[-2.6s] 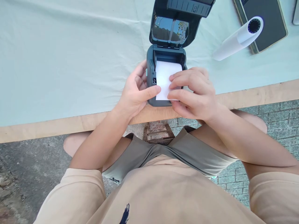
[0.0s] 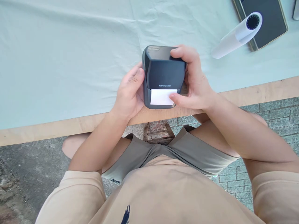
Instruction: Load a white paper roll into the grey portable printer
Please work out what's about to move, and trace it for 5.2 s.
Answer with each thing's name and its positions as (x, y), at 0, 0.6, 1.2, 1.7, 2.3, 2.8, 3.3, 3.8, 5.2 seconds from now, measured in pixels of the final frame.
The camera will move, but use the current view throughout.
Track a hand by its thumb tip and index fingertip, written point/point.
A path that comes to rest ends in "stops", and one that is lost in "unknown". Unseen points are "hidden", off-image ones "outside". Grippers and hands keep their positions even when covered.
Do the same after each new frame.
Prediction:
white paper roll with narrow core: (164, 96) (164, 97) (166, 86) (166, 86) (165, 75) (170, 72) (251, 53) (229, 55) (197, 49)
left hand: (144, 65)/(158, 68) (142, 67)/(153, 65) (142, 68)/(153, 66) (143, 65)/(152, 66) (143, 66)/(153, 65) stops
right hand: (170, 99)/(169, 58) (172, 98)/(170, 60) (187, 77)/(176, 41) unknown

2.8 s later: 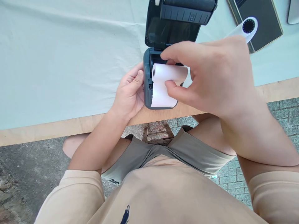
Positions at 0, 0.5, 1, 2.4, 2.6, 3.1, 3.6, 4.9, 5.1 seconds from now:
white paper roll with narrow core: (169, 73) (247, 55) (226, 57) (196, 51) stops
white paper roll with wide black core: (242, 32) (242, 32) (242, 32) (237, 37) (237, 38) (252, 24) (221, 53) (163, 68) (164, 68)
right hand: (172, 81)/(168, 67) (244, 43)/(200, 51) (202, 71)/(214, 56) (225, 49)/(249, 15) (224, 49)/(248, 16) (235, 35)/(260, 14) (195, 74)/(196, 45) (175, 61)/(160, 64) (179, 63)/(164, 65)

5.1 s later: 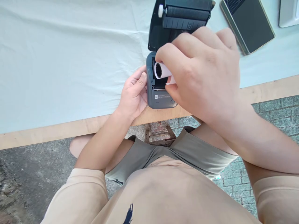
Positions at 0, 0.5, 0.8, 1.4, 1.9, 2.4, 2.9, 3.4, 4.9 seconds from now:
white paper roll with wide black core: (165, 70) (166, 73) (165, 71) (166, 81) (166, 80) (166, 79) (166, 89) (167, 94) (165, 98)
left hand: (146, 71)/(154, 69) (147, 71)/(153, 72) (147, 70)/(154, 71) (147, 71)/(157, 70) (148, 72)/(154, 72) (163, 88)/(157, 68) (163, 87)/(158, 71) (160, 80)/(158, 68) (144, 69)/(158, 69)
right hand: (180, 65)/(165, 67) (177, 60)/(166, 72) (177, 67)/(164, 67) (163, 97)/(164, 98) (160, 106)/(163, 107) (197, 68)/(193, 52) (180, 75)/(175, 66) (179, 79)/(175, 65) (165, 100)/(174, 47)

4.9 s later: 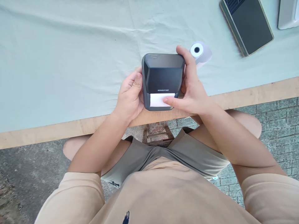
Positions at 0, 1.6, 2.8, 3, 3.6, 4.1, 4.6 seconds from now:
white paper roll with wide black core: (162, 100) (160, 80) (261, 33) (277, 25) (268, 33) (245, 35) (224, 49)
right hand: (162, 102)/(172, 47) (154, 74)/(157, 90) unknown

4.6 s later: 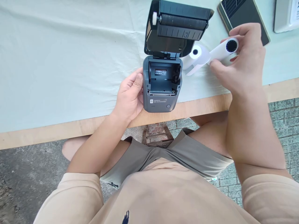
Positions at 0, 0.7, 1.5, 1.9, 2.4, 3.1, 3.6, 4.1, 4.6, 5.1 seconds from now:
white paper roll with narrow core: (192, 57) (193, 57) (176, 71) (166, 79) (164, 81) (164, 84) (163, 84) (164, 99) stops
left hand: (142, 71)/(156, 69) (142, 71)/(154, 73) (142, 70)/(153, 71) (142, 70)/(151, 78) (143, 71)/(153, 73) (159, 99)/(155, 71) (159, 99)/(156, 71) (161, 98)/(158, 72) (156, 85)/(156, 71) (149, 78)/(156, 72)
right hand: (216, 65)/(226, 37) (191, 63)/(196, 53) unknown

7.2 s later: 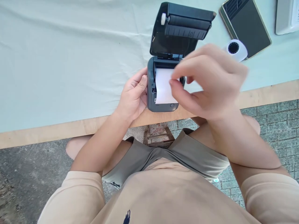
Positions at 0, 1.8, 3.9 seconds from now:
white paper roll with narrow core: hidden (217, 44) (198, 50)

